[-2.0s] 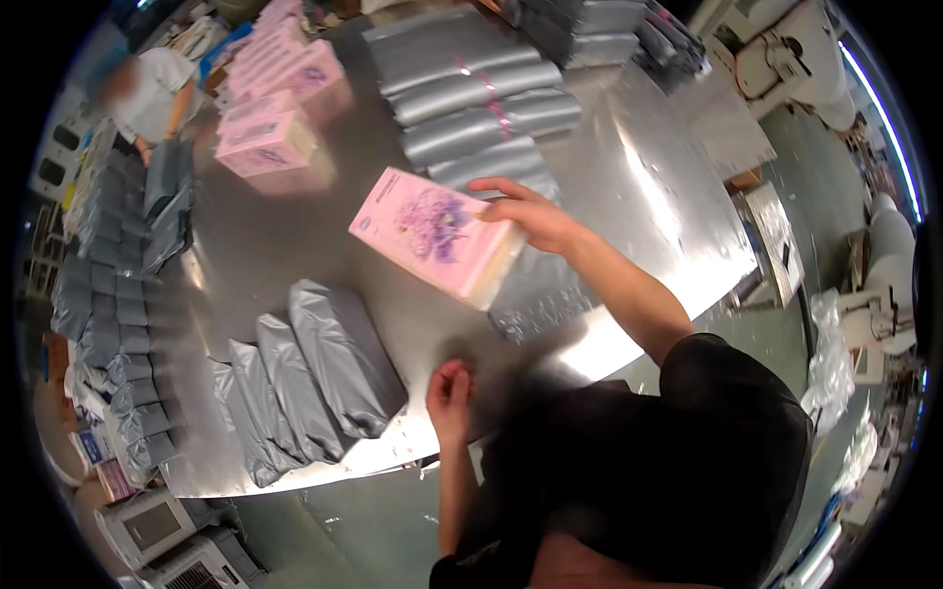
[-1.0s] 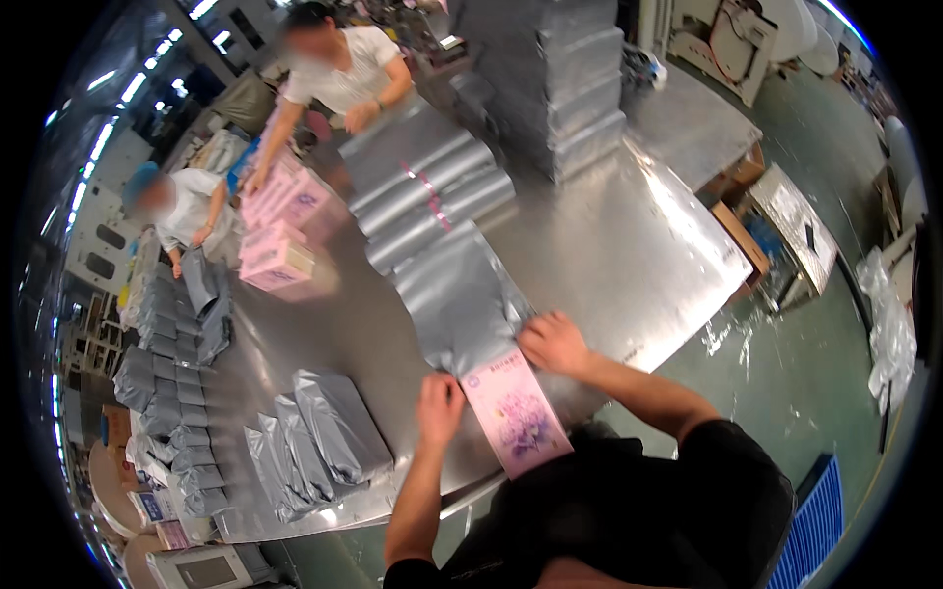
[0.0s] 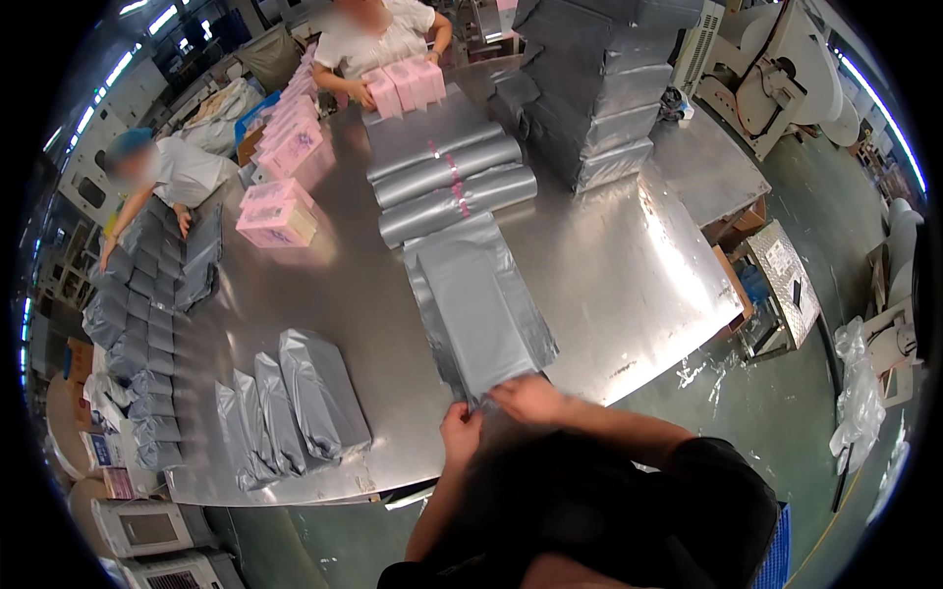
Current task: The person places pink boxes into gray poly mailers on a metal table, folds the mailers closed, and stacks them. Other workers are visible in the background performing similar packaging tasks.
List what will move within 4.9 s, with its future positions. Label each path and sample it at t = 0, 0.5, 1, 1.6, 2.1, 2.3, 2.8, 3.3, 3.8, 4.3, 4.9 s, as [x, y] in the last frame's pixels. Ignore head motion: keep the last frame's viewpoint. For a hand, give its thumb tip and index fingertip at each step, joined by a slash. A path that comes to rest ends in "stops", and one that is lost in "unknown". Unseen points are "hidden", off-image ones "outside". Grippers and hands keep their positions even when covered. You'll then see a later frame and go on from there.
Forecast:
pink floral box: hidden hidden hidden [333, 246] [333, 246] [333, 246] [333, 246] [333, 256] [517, 320] [513, 406] [503, 392]
gray poly mailer: [477, 317] [477, 316] [478, 321] [478, 313] [477, 309] [457, 346] [329, 388] [335, 381] [335, 405] stops
gray poly mailer: hidden hidden hidden hidden hidden [455, 276] [455, 276] [455, 276] [455, 276] [473, 289] [463, 275]
left hand: [477, 409]/[472, 409] [474, 415]/[477, 407] [451, 415]/[449, 401] [466, 408]/[469, 400] [451, 370]/[446, 362] [432, 393]/[441, 378] [409, 435]/[414, 424] [409, 387]/[372, 380] [448, 385]/[442, 369] [451, 366]/[450, 354] [446, 348]/[442, 346]
right hand: [501, 405]/[495, 394] [487, 415]/[485, 409] [667, 452]/[660, 442] [551, 368]/[543, 364] [523, 346]/[519, 329] [497, 358]/[486, 347] [364, 403]/[370, 376] [358, 259]/[326, 222] [555, 340]/[544, 327] [544, 441]/[544, 401] [510, 319]/[508, 307]

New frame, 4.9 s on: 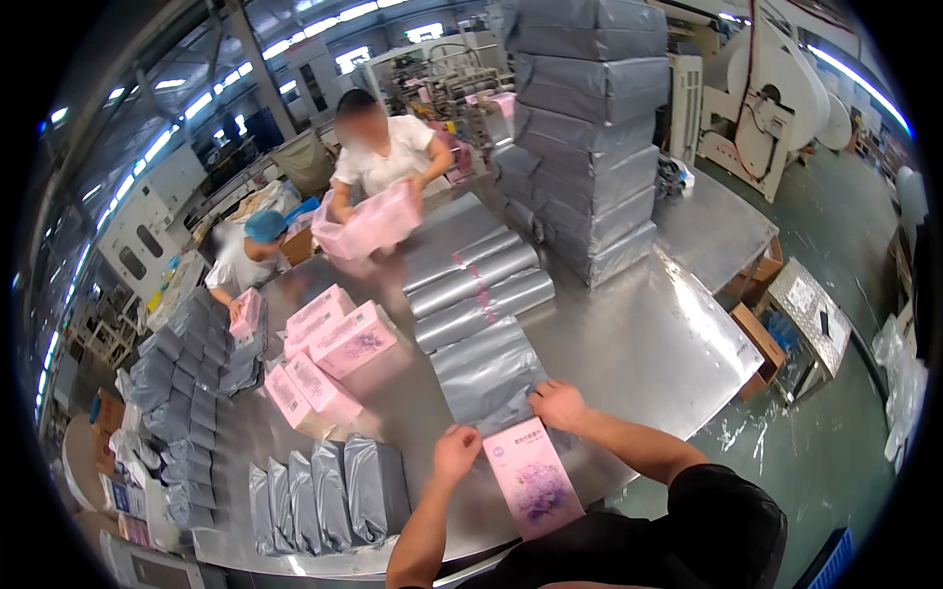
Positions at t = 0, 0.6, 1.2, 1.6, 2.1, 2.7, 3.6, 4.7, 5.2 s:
pink floral box: [324, 389] [324, 389] [324, 389] [324, 389] [324, 389] [324, 389] [324, 389] [337, 404] [521, 464]
gray poly mailer: [489, 374] [491, 382] [496, 408] [496, 409] [495, 411] [499, 420] [492, 419] [348, 506] [348, 506]
left hand: [478, 440]/[475, 438] [496, 457]/[486, 446] [497, 494]/[492, 490] [501, 486]/[491, 488] [494, 497]/[496, 493] [478, 502]/[488, 488] [480, 464]/[483, 458] [424, 506]/[432, 499] [507, 494]/[492, 468]
right hand: [536, 410]/[534, 400] [550, 421]/[552, 409] [559, 466]/[561, 460] [517, 475]/[516, 470] [504, 497]/[498, 492] [596, 451]/[577, 448] [541, 428]/[537, 414] [349, 418]/[344, 397] [574, 448]/[553, 441]

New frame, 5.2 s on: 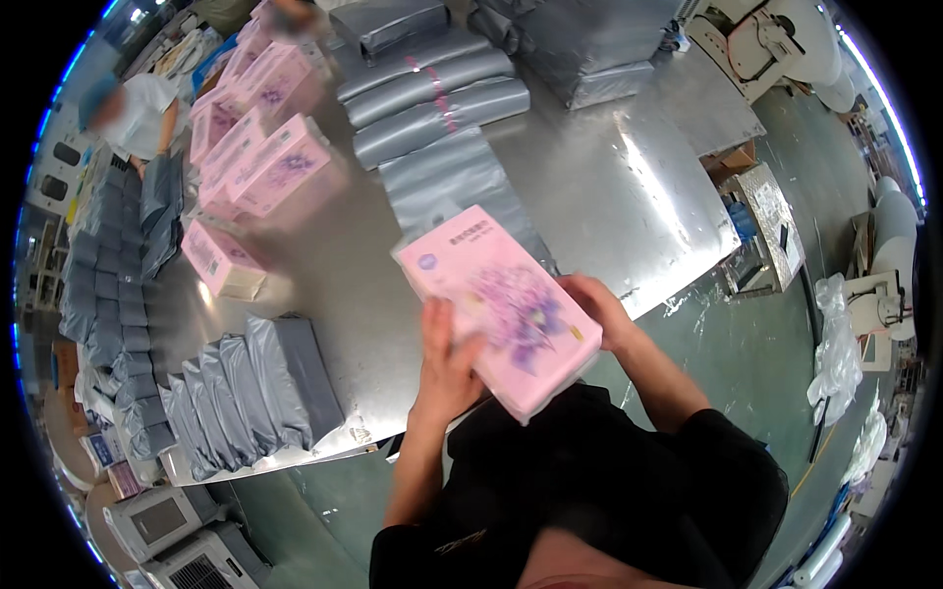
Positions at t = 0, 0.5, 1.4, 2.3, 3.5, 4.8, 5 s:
pink floral box: [501, 311] [510, 338] [507, 326] hidden hidden hidden hidden
gray poly mailer: [449, 188] [467, 208] [462, 207] [468, 254] [466, 249] [444, 287] [327, 364]
left hand: [488, 351]/[476, 320] [443, 291]/[442, 275] [454, 295]/[446, 291] [471, 351]/[471, 356] [470, 358]/[473, 355] [433, 348]/[434, 341] [394, 410]/[404, 387]
right hand: [570, 296]/[542, 284] [546, 333]/[546, 301] [526, 269]/[525, 259] [549, 326]/[548, 315] [505, 363]/[497, 357] [475, 306]/[465, 275] [364, 368]/[364, 340]

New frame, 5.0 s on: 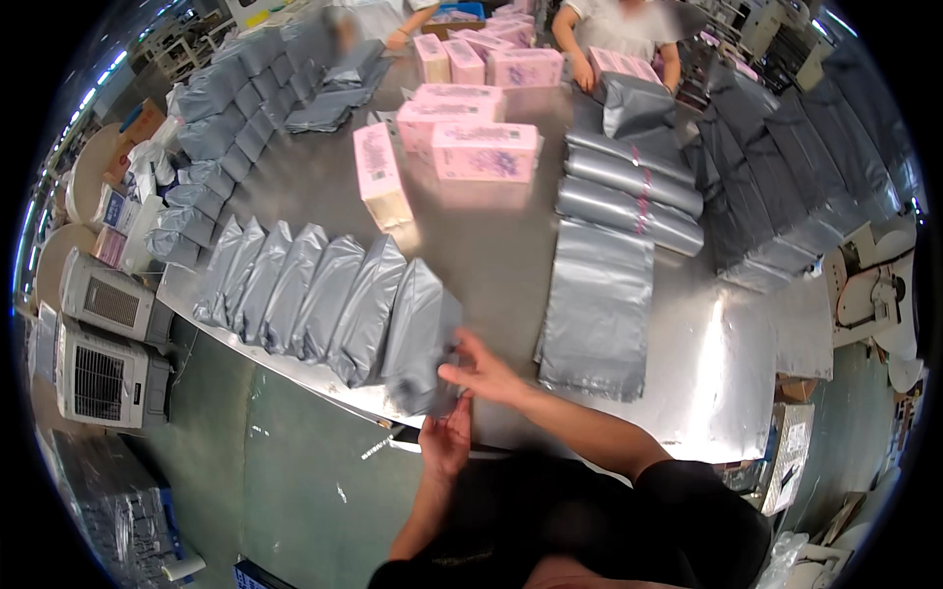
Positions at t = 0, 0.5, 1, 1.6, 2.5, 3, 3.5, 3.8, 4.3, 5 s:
pink floral box: [382, 177] [381, 169] [633, 362] [596, 419] [596, 419] [597, 394] hidden hidden hidden hidden
gray poly mailer: [597, 309] [597, 309] [597, 289] [624, 295] [617, 295] [591, 329] [593, 320] [591, 330] [606, 327] [592, 323]
left hand: [433, 411]/[456, 398] [452, 410]/[466, 394] [547, 356]/[553, 342] [545, 341]/[542, 335] [555, 351]/[550, 345] [527, 405]/[525, 401] [534, 402]/[534, 400] [526, 407]/[530, 400] [536, 401]/[553, 395] [542, 358]/[543, 353]
right hand: [456, 364]/[463, 340] [369, 198]/[390, 159] [646, 413]/[648, 367] [617, 404]/[623, 388] [617, 371]/[624, 364] [606, 422]/[609, 416] [558, 398]/[559, 392] [563, 440]/[562, 432] [643, 405]/[629, 395] [619, 357]/[607, 348]

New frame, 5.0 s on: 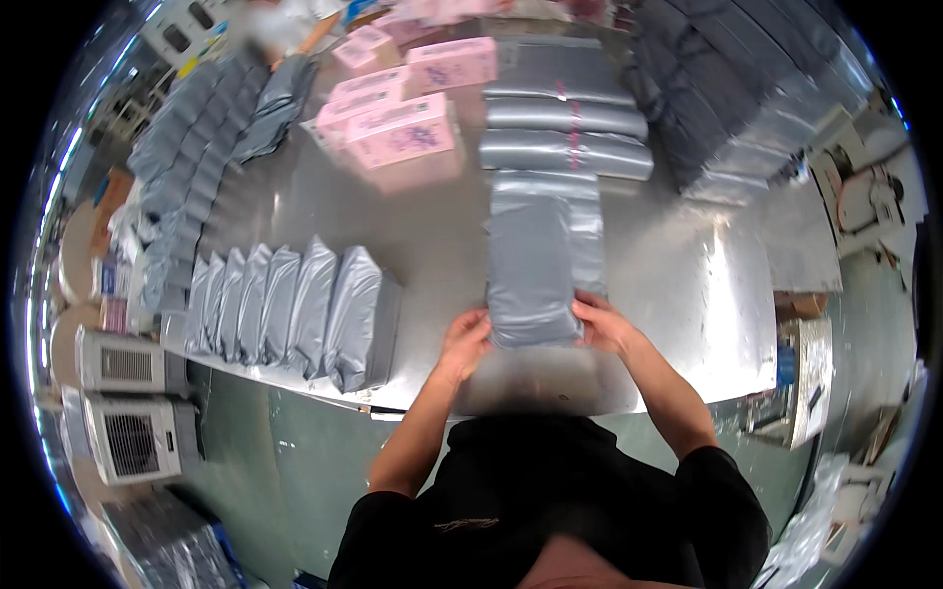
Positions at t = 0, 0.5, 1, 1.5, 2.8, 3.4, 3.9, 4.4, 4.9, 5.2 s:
pink floral box: [401, 131] [401, 131] [417, 149] [545, 367] hidden hidden hidden hidden hidden hidden
gray poly mailer: [532, 274] [395, 316] stops
gray poly mailer: hidden [499, 232] [499, 232] [563, 242] [559, 285] [549, 271] [553, 279] [556, 272] [543, 293] [442, 306]
left hand: [489, 319]/[492, 313] [442, 407]/[462, 401] [496, 332]/[496, 314] [507, 303]/[510, 292] [503, 363]/[498, 349] [504, 361]/[506, 354] [495, 360]/[507, 347] [491, 335]/[491, 326] [506, 337]/[509, 320] [423, 415]/[427, 412]
right hand: [572, 304]/[565, 295] [415, 297]/[430, 289] [441, 153]/[423, 113] [574, 410]/[584, 378] [582, 371]/[588, 358] [519, 358]/[521, 354] [662, 437]/[654, 419] [599, 320]/[597, 321] [585, 320]/[569, 308] [478, 339]/[484, 318]

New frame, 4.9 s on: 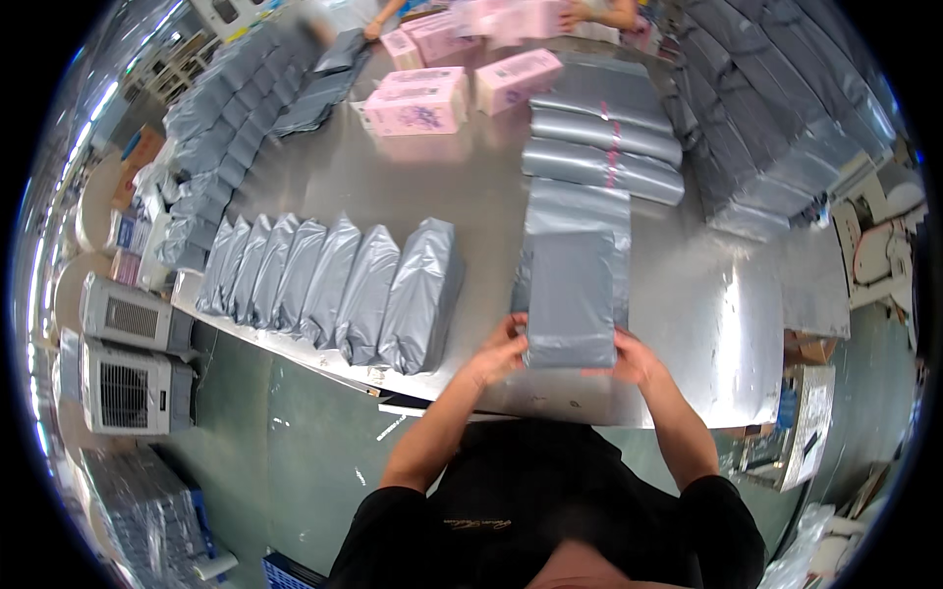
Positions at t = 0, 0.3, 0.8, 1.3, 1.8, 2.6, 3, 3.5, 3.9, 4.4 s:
pink floral box: [417, 107] [417, 107] [417, 107] [417, 107] [422, 109] [533, 259] [603, 355] [552, 375] stops
gray poly mailer: [330, 283] [330, 283] [368, 300] [187, 232] [190, 279] hidden hidden hidden hidden hidden
gray poly mailer: [367, 294] [367, 294] [419, 307] [237, 234] [207, 293] hidden hidden hidden hidden hidden
gray poly mailer: [420, 296] [420, 296] [474, 300] [290, 234] [233, 300] hidden hidden hidden hidden hidden
gray poly mailer: [570, 299] [474, 298] [526, 296] [329, 227] [247, 262] stops
left hand: [529, 336]/[532, 322] [432, 402]/[436, 400] [334, 340]/[345, 333] [148, 260]/[167, 252] [166, 268]/[174, 268] [293, 316]/[302, 317] [455, 359]/[452, 354] [531, 307]/[533, 299] [534, 294]/[531, 291] [521, 336]/[516, 316]
right hand: [607, 331]/[592, 319] [501, 333]/[509, 315] [548, 291]/[539, 300] [323, 232]/[339, 223] [375, 134]/[375, 111] [540, 270]/[559, 249] [630, 373]/[629, 358] [578, 408]/[591, 379] [615, 318]/[618, 308] [597, 347]/[604, 339]

